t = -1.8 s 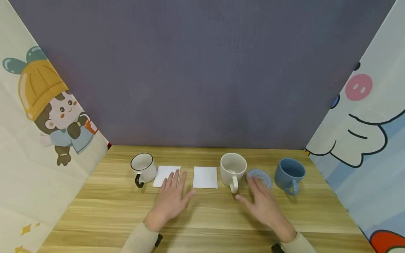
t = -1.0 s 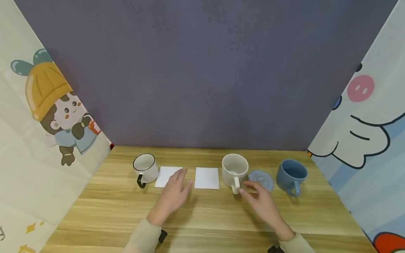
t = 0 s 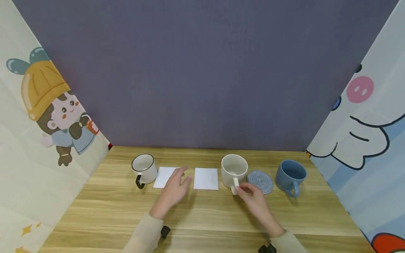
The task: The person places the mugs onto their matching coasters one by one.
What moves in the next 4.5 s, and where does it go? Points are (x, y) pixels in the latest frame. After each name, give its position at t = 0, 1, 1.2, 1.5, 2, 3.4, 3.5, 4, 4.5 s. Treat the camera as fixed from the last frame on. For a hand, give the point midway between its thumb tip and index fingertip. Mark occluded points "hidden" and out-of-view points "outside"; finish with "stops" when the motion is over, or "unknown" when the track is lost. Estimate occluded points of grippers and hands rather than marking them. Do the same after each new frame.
left hand: (191, 173) (192, 174) (193, 174) (196, 173) (198, 174) (195, 180) stops

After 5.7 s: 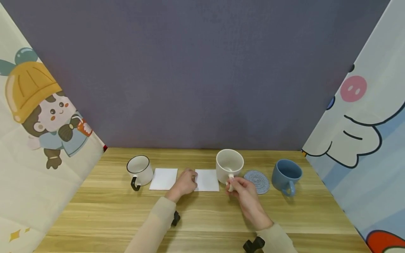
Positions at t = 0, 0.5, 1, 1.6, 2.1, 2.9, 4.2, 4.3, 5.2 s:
cream ceramic mug: (230, 166) (229, 164) (228, 163) (227, 162) (225, 162) (222, 164) (217, 166) stops
right hand: (231, 182) (230, 181) (229, 179) (226, 177) (225, 177) (222, 178) (216, 178) (216, 179) (214, 182)

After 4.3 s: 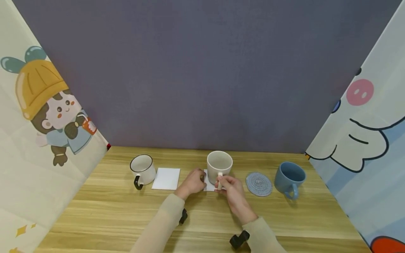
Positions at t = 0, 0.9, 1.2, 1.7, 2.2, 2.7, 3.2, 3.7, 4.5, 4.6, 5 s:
right hand: (219, 180) (217, 183) (221, 184) (227, 190) (242, 189) (264, 181) (280, 181) (296, 180) (305, 185) (305, 186) (299, 189)

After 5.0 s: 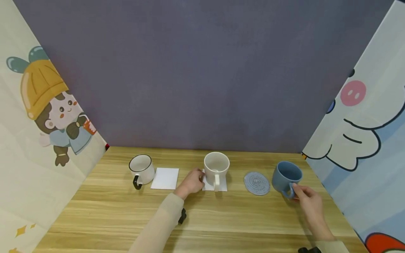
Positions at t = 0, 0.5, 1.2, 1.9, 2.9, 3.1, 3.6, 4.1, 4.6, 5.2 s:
left hand: (205, 183) (205, 183) (205, 184) (203, 171) (220, 153) (228, 151) (243, 155) (251, 157) (258, 162) (257, 175)

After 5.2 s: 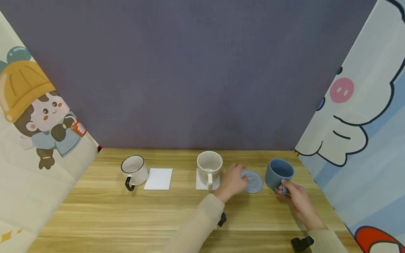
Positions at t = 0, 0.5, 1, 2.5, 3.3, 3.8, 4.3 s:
blue ceramic mug: (279, 174) (279, 174) (279, 174) (277, 171) (267, 170) (260, 169) (257, 170)
left hand: (249, 173) (246, 178) (244, 185) stops
right hand: (284, 186) (284, 185) (284, 186) (282, 182) (272, 182) (266, 181) (261, 181)

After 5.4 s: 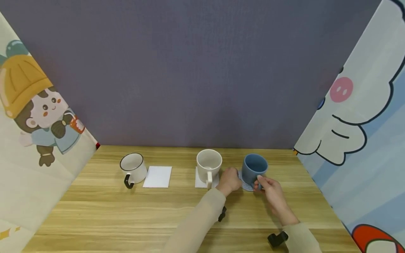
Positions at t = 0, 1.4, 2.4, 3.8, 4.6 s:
left hand: (240, 183) (227, 177) (188, 173) (135, 174) (117, 182)
right hand: (259, 181) (262, 181) (241, 181) (218, 173) (196, 180)

